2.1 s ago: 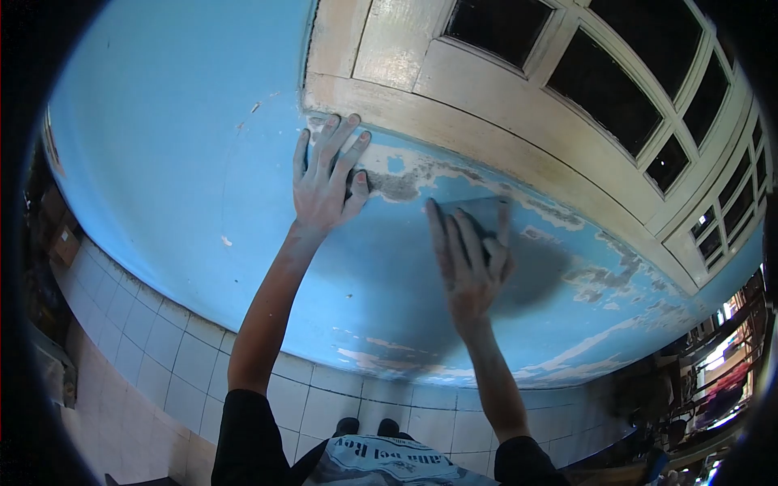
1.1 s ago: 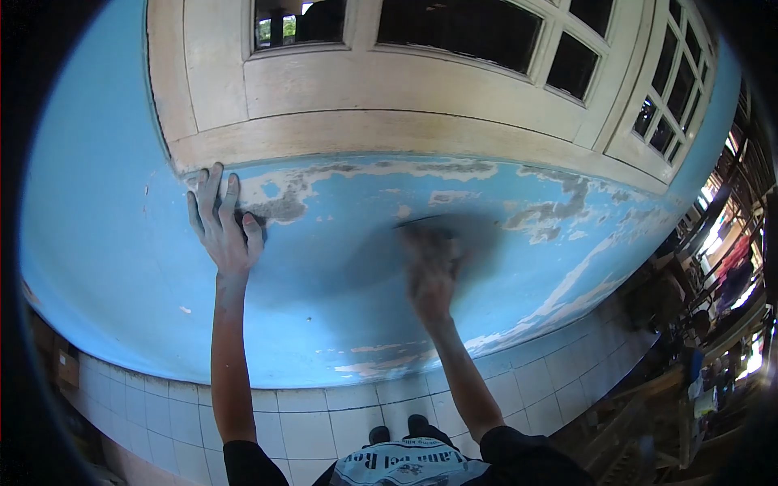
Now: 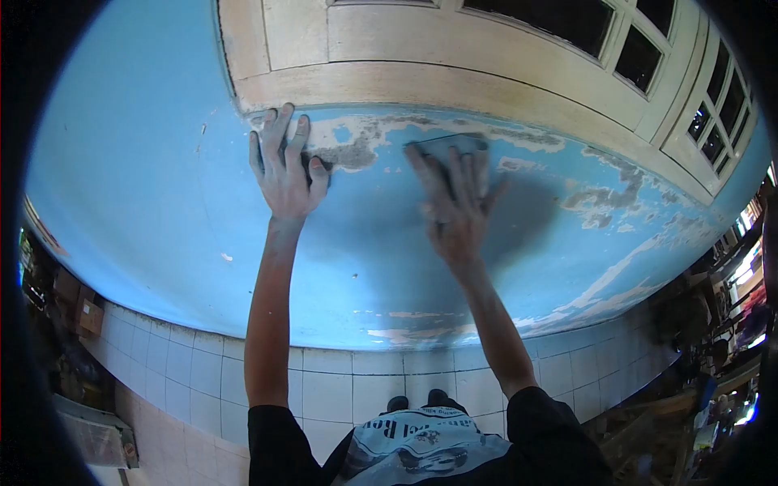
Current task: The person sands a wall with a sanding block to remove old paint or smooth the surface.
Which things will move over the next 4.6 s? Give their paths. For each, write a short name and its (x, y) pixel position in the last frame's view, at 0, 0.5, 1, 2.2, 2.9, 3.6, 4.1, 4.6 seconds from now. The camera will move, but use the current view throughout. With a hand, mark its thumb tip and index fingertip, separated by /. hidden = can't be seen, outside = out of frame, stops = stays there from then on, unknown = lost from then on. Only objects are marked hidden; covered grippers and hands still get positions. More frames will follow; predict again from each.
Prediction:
dark grey sanding block: (450, 159) (440, 148) (432, 140) (423, 179) (434, 165) (438, 175) (412, 168) (464, 165)
right hand: (435, 193)/(440, 156) (398, 180)/(397, 149) (404, 172)/(401, 140) (427, 200)/(412, 173) (422, 192)/(417, 164) (411, 198)/(391, 173) (393, 203)/(378, 177) (440, 189)/(435, 160)

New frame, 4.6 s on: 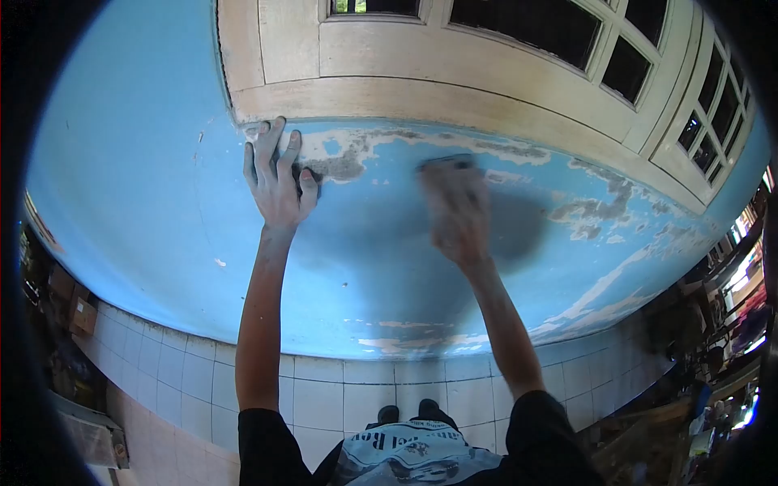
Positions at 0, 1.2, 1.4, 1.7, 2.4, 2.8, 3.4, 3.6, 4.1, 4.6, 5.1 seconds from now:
dark grey sanding block: (450, 177) (600, 207) (537, 211) (454, 185) (362, 150) (352, 194) (426, 206) (536, 205) (498, 204) (555, 203) (600, 219)
left hand: (306, 167)/(296, 133) (306, 167)/(297, 131) (309, 167)/(298, 130) (306, 165)/(295, 133) (302, 165)/(298, 134) (299, 166)/(300, 136) (301, 170)/(297, 134) (300, 168)/(296, 133) (304, 168)/(296, 133) (333, 173)/(324, 138) (451, 192)/(460, 164)
right hand: (426, 201)/(421, 173) (560, 198)/(581, 189) (517, 218)/(545, 195) (431, 210)/(426, 176) (354, 187)/(334, 155) (344, 225)/(322, 203) (433, 213)/(437, 184) (502, 198)/(529, 182) (495, 217)/(513, 192) (529, 215)/(537, 188) (580, 221)/(597, 203)

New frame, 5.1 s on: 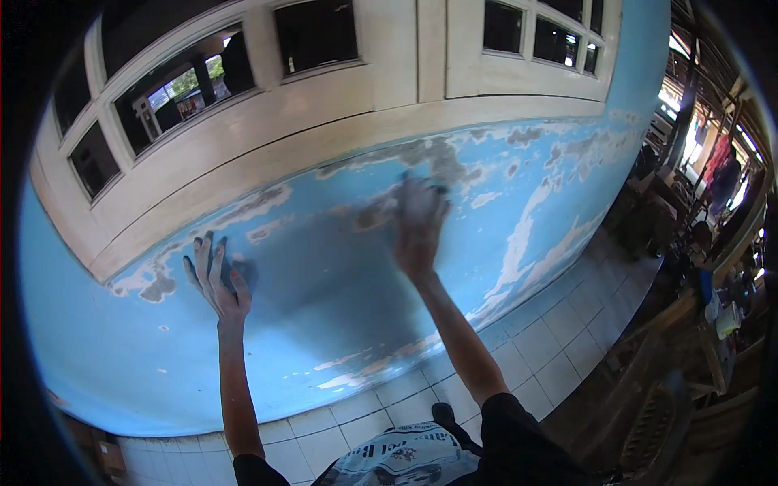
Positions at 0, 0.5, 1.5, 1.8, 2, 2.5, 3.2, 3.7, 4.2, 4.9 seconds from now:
dark grey sanding block: (423, 198) (467, 196) (476, 174) (487, 163) (494, 157) (481, 174) (482, 173) (522, 171) (540, 165) (519, 181)
left hand: (230, 268)/(218, 244) (347, 234)/(343, 210) (387, 208)/(376, 185) (386, 208)/(376, 185) (383, 206)/(376, 184) (386, 205)/(376, 184) (388, 206)/(371, 183) (387, 209)/(364, 183) (393, 206)/(380, 180) (474, 168)/(471, 144)
right hand: (401, 212)/(408, 184) (449, 207)/(461, 176) (457, 182)/(464, 157) (466, 174)/(471, 148) (472, 170)/(474, 145) (470, 181)/(471, 155) (475, 183)/(476, 157) (484, 175)/(507, 161) (504, 169)/(527, 159) (496, 187)/(514, 171)

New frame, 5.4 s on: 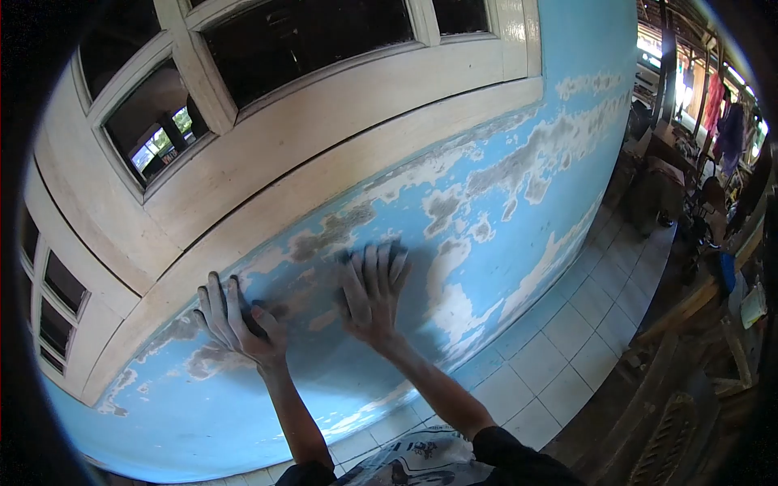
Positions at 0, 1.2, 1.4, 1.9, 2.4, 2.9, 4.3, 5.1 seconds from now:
dark grey sanding block: (377, 264) (393, 264) (425, 236) (401, 290) (391, 262) (428, 218) (532, 161) (536, 147)
left hand: (251, 305)/(229, 277) (253, 306)/(240, 276) (254, 304)/(240, 276) (256, 302)/(237, 276) (258, 301)/(232, 278) (259, 301)/(240, 274) (328, 290)/(313, 259) (358, 220)/(337, 189)
right hand: (336, 281)/(346, 247) (366, 277)/(376, 245) (387, 262)/(401, 234) (375, 302)/(393, 270) (376, 277)/(372, 249) (392, 243)/(399, 208) (504, 166)/(511, 139) (514, 154)/(533, 124)

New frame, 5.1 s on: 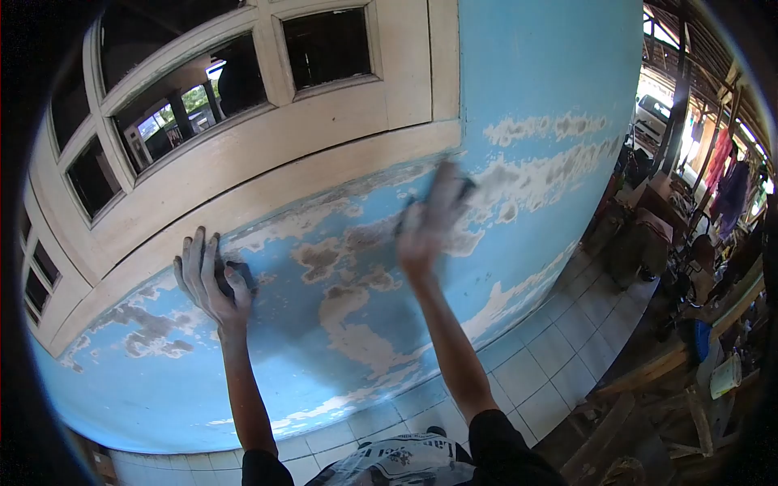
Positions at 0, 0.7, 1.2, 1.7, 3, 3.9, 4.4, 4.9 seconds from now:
dark grey sanding block: (439, 203) (308, 307) (410, 258) (456, 195) (459, 192) (330, 266) (292, 313) (293, 293)
left hand: (224, 265)/(210, 237) (222, 274)/(212, 249) (224, 273)/(216, 253) (231, 269)/(221, 249) (342, 212)/(350, 180) (296, 206)/(292, 172) (299, 208)/(293, 175) (223, 267)/(229, 239)
right hand: (412, 208)/(438, 176) (302, 320)/(285, 306) (378, 276)/(391, 249) (433, 202)/(453, 174) (434, 207)/(444, 177) (325, 296)/(303, 285) (308, 314)/(280, 315) (300, 310)/(270, 308)

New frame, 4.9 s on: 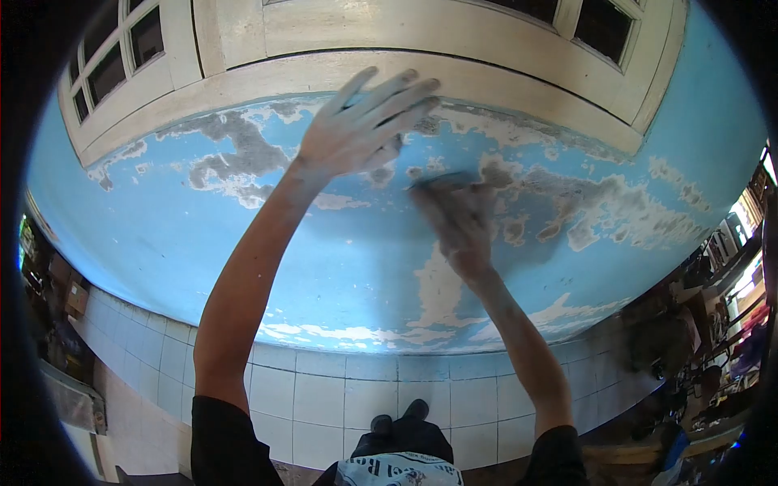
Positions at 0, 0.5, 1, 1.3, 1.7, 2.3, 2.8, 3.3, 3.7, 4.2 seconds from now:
dark grey sanding block: (445, 197) (423, 210) (400, 219) (397, 219) (411, 211) (384, 214) (388, 215) (371, 207) (367, 207) (485, 190)
left hand: (406, 129)/(438, 106) (394, 125)/(425, 102) (395, 125)/(425, 102) (395, 126)/(426, 100) (394, 127)/(425, 100) (397, 130)/(422, 101) stops
right hand: (436, 218)/(417, 198) (426, 230)/(399, 214) (406, 230)/(388, 209) (397, 231)/(379, 209) (397, 227)/(378, 206) (381, 229)/(361, 210) (378, 230)/(360, 204) (370, 223)/(351, 204) (372, 225)/(350, 204) (450, 207)/(442, 180)

